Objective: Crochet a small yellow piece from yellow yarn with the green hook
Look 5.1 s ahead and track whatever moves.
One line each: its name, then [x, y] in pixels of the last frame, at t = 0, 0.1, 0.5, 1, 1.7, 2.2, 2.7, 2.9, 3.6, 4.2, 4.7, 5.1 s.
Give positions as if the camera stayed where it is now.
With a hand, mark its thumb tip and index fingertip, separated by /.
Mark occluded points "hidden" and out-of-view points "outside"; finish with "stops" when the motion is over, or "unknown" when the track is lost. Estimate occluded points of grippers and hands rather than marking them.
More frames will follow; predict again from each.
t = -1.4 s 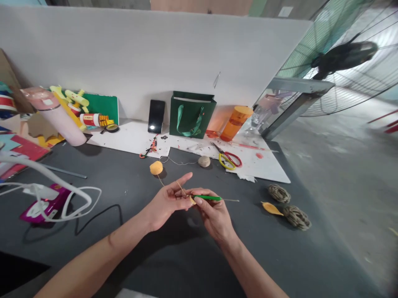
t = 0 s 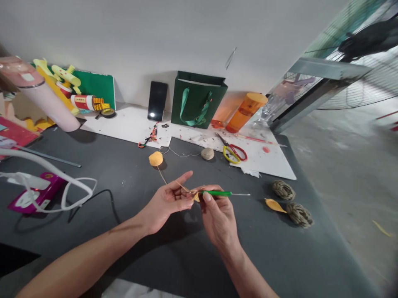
green crochet hook: [218, 193] [218, 193] [223, 191] [225, 191] [231, 196] [231, 198] [230, 205] [228, 211] [220, 225] [234, 201] [232, 202] [233, 213]
small yellow crochet piece: [196, 197] [196, 198] [194, 200] [193, 203] [193, 205] [192, 204] [191, 201] stops
left hand: [195, 201]/[193, 173] [195, 202]/[193, 174] [193, 202]/[191, 172] [191, 203]/[192, 173] [192, 205]/[194, 176] [191, 204]/[195, 176] [186, 198]/[190, 175] [185, 197]/[190, 175] [194, 201]/[193, 179] stops
right hand: [204, 192]/[201, 191] [204, 193]/[202, 192] [211, 193]/[208, 191] [215, 193]/[210, 193] [217, 197]/[213, 196] [215, 199]/[210, 198] [211, 203]/[206, 201] [208, 205]/[204, 203] [199, 210]/[195, 208] [218, 200]/[215, 198] [217, 199]/[211, 199] [211, 208]/[207, 204]

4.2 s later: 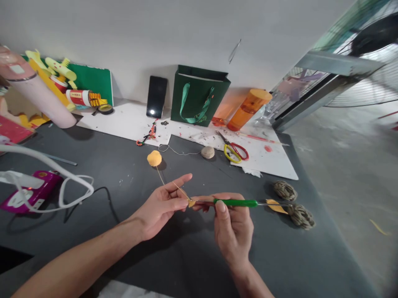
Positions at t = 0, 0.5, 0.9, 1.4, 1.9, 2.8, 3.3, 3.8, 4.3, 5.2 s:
green crochet hook: [235, 203] [234, 204] [235, 216] [213, 233] [232, 205] [235, 204] [234, 204] [236, 216] [223, 228] [214, 204]
right hand: [218, 201]/[215, 200] [217, 201]/[211, 201] [211, 211]/[207, 207] [196, 214]/[188, 211] [213, 202]/[210, 200] [217, 203]/[216, 201] [216, 204]/[213, 202] [214, 209]/[209, 207] [199, 210]/[194, 207] [199, 201]/[197, 198]

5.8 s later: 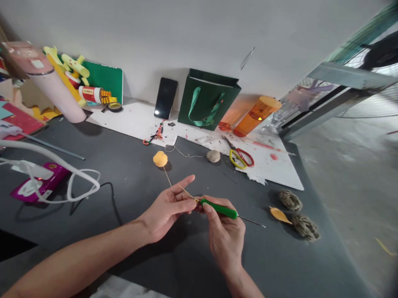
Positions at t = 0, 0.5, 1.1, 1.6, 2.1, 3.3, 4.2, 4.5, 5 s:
green crochet hook: [220, 209] [219, 213] [217, 211] [214, 210] [214, 214] [234, 205] [227, 202] [227, 203] [225, 208]
left hand: [198, 204]/[196, 179] [198, 202]/[194, 178] [198, 201]/[194, 177] [197, 200]/[194, 174] [198, 201]/[190, 169] [197, 204]/[196, 179] [202, 211]/[203, 185] [200, 204]/[203, 185] [203, 210]/[200, 179]
right hand: [203, 203]/[202, 200] [205, 205]/[201, 206] [203, 204]/[200, 200] [200, 204]/[199, 201] [201, 205]/[200, 202] [224, 203]/[219, 203] [221, 200]/[215, 201] [220, 201]/[215, 200] [208, 205]/[208, 206]

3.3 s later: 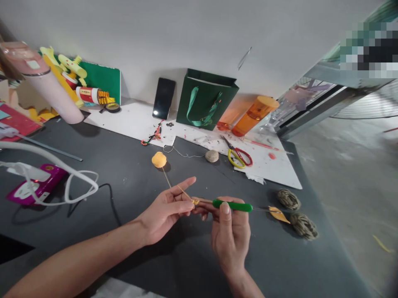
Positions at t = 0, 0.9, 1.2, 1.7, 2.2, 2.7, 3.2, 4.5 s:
green crochet hook: [232, 205] [226, 203] [225, 203] [224, 209] [225, 206] [229, 205] [227, 207] [236, 204]
left hand: [196, 205]/[195, 179] [200, 211]/[202, 186] [198, 205]/[201, 185] [201, 211]/[198, 180] [198, 205]/[197, 180] [198, 206]/[197, 180] [197, 205]/[196, 179] [197, 203]/[197, 183]
right hand: [223, 203]/[218, 203] [219, 200]/[213, 201] [218, 201]/[213, 201] [206, 206]/[207, 206] [209, 205]/[209, 205] [213, 205]/[213, 204] [211, 205]/[210, 204] [225, 200]/[221, 203]

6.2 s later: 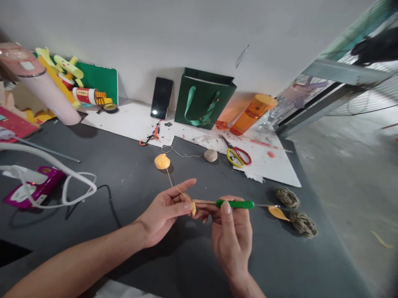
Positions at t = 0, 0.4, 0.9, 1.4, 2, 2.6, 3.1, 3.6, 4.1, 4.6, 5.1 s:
green crochet hook: [235, 204] [236, 207] [231, 201] [230, 200] [224, 217] [220, 214] [222, 207] [225, 214] [229, 218] [234, 219] [233, 218]
left hand: [196, 205]/[195, 182] [195, 207]/[195, 182] [195, 206]/[196, 184] [196, 208]/[197, 185] [196, 206]/[194, 182] [197, 207]/[194, 181] [197, 208]/[195, 182] [193, 203]/[191, 178] [192, 199]/[188, 176] [191, 198]/[189, 178] [192, 199]/[190, 178]
right hand: [223, 202]/[220, 204] [223, 203]/[220, 205] [223, 199]/[218, 201] [223, 200]/[217, 202] [206, 212]/[205, 209] [206, 210]/[206, 210] [209, 205]/[208, 205] [210, 209]/[206, 206] [215, 209]/[207, 207] [220, 213]/[214, 212] [218, 211]/[211, 211]

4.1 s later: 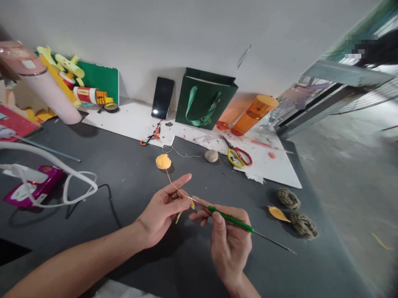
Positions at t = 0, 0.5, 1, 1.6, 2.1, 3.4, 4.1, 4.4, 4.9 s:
right hand: [216, 210]/[208, 207] [221, 213]/[215, 213] [219, 211]/[212, 212] [220, 212]/[215, 213] [221, 211]/[214, 212] [220, 212]/[211, 206] [218, 213]/[210, 210] [219, 212]/[210, 208] [217, 212]/[208, 206]

